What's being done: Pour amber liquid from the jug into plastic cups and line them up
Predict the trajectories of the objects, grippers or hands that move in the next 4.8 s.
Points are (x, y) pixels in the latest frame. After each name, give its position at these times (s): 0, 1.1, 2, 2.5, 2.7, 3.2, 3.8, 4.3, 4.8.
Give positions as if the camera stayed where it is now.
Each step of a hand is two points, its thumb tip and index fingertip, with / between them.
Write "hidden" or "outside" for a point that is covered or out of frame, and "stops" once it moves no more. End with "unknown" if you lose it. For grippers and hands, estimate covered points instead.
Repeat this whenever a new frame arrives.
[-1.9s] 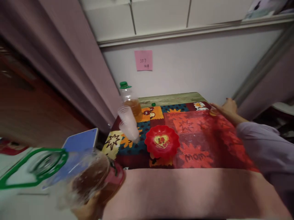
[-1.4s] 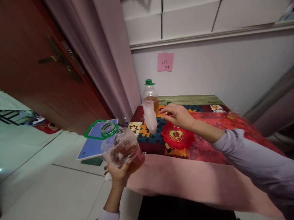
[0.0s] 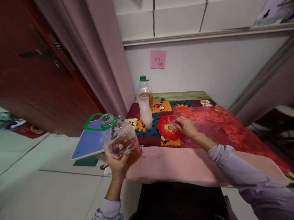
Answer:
open plastic jug with green handle: (120, 142) (120, 139) (150, 127) (149, 129) (149, 130) (153, 128) (154, 127) stops
left hand: (130, 149)/(114, 142) (129, 147)/(113, 140) (153, 137)/(141, 122) unknown
right hand: (175, 124)/(174, 124) (138, 154)/(138, 137) (149, 142)/(145, 135) unknown

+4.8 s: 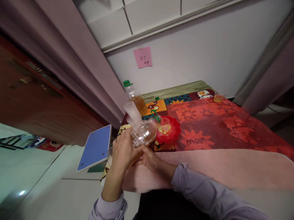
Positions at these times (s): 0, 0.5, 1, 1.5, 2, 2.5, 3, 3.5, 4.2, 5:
open plastic jug with green handle: (142, 134) (142, 134) (142, 134) (142, 134) (142, 134) (142, 134) (142, 134) (140, 135) (126, 145) (109, 157)
left hand: (141, 144)/(131, 129) (142, 143)/(133, 129) (142, 143)/(133, 130) (142, 143)/(133, 130) (141, 143)/(133, 129) (141, 143)/(132, 130) (141, 143)/(133, 130) (142, 147)/(128, 131) (128, 156)/(110, 146) (115, 162)/(102, 156)
right hand: (142, 145)/(134, 146) (143, 145)/(134, 146) (143, 144)/(133, 146) (143, 144)/(133, 146) (144, 144)/(133, 147) (144, 144)/(133, 146) (144, 144)/(134, 144) (139, 150)/(136, 142) (131, 165)/(133, 146) (160, 127)/(165, 116)

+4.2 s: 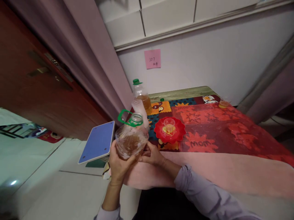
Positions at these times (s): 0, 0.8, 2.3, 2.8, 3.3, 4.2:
open plastic jug with green handle: (132, 140) (114, 151) hidden (109, 153) (115, 153) (115, 152)
clear plastic cup: (169, 127) (169, 125) (212, 101) stops
left hand: (134, 151)/(117, 140) (121, 156)/(107, 149) unknown
right hand: (137, 160)/(138, 143) (165, 127)/(171, 117) (206, 99)/(214, 97) (204, 94)/(212, 90) (144, 118)/(141, 115) (141, 115)/(141, 116)

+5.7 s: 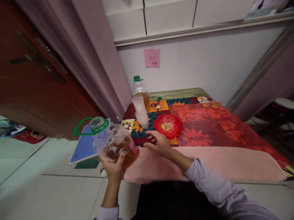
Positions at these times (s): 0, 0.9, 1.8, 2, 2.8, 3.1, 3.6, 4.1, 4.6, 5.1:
open plastic jug with green handle: (116, 145) (134, 131) (145, 129) (146, 129) (147, 128) (148, 127) stops
left hand: (125, 150)/(107, 145) (137, 142)/(122, 130) (144, 138)/(135, 122) (147, 138)/(136, 121) (146, 137)/(139, 122) (146, 136)/(139, 121) (147, 136)/(140, 121) (148, 135)/(140, 120) (148, 135)/(141, 122) (148, 134)/(142, 122)
right hand: (143, 144)/(144, 133) (139, 147)/(139, 133) (145, 140)/(141, 132) (145, 140)/(141, 134) (146, 138)/(142, 135) (147, 138)/(142, 133) (147, 137)/(142, 133) (148, 136)/(142, 133) stops

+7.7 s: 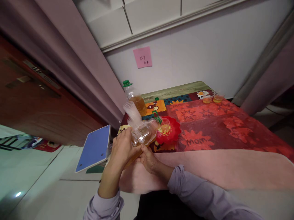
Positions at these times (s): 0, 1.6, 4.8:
right hand: (141, 145)/(136, 141) (139, 146)/(137, 141) (182, 87)/(183, 87)

